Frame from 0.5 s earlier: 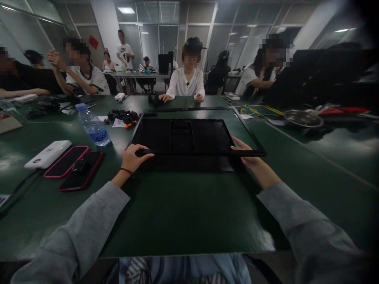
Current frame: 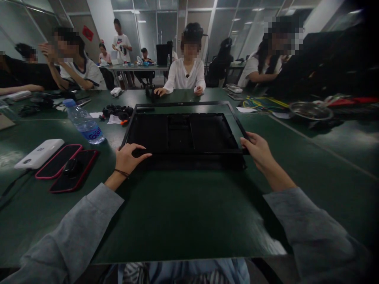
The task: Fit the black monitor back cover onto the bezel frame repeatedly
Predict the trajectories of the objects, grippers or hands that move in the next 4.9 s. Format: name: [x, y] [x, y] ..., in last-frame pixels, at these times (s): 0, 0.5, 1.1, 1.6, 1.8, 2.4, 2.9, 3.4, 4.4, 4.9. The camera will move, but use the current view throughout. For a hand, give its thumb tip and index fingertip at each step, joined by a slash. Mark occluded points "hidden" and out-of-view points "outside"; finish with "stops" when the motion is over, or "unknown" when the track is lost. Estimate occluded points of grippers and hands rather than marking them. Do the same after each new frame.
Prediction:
black monitor bezel frame: [183, 127] [180, 132] [180, 136] stops
left hand: [149, 153]/[143, 150] [151, 157]/[145, 155] [132, 147]/[128, 141] [128, 146]/[127, 141] [128, 146]/[126, 141] [127, 151]/[124, 146] [128, 147]/[124, 143] stops
right hand: [239, 139]/[242, 133] [236, 144]/[237, 139] [233, 145]/[234, 137] [233, 144]/[234, 136] [236, 143]/[235, 135] [236, 144]/[236, 137] [234, 145]/[235, 138] stops

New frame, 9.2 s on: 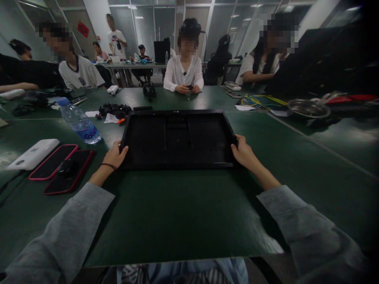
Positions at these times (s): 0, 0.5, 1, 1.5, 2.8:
right hand: [231, 145]/[234, 135] [230, 145]/[236, 131] [230, 145]/[235, 129] [230, 145]/[243, 126] [230, 144]/[233, 131]

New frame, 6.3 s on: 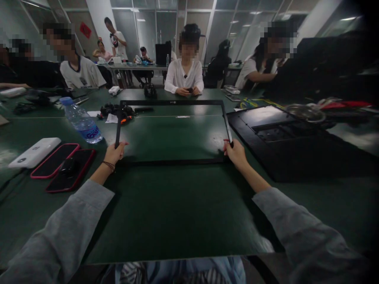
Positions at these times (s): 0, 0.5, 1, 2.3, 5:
black monitor bezel frame: [173, 133] [173, 134] [173, 135] [181, 116] [176, 135]
right hand: [224, 140]/[224, 140] [224, 143]/[224, 142] [224, 144]/[224, 142] [234, 135]/[235, 135] [226, 145]/[227, 140]

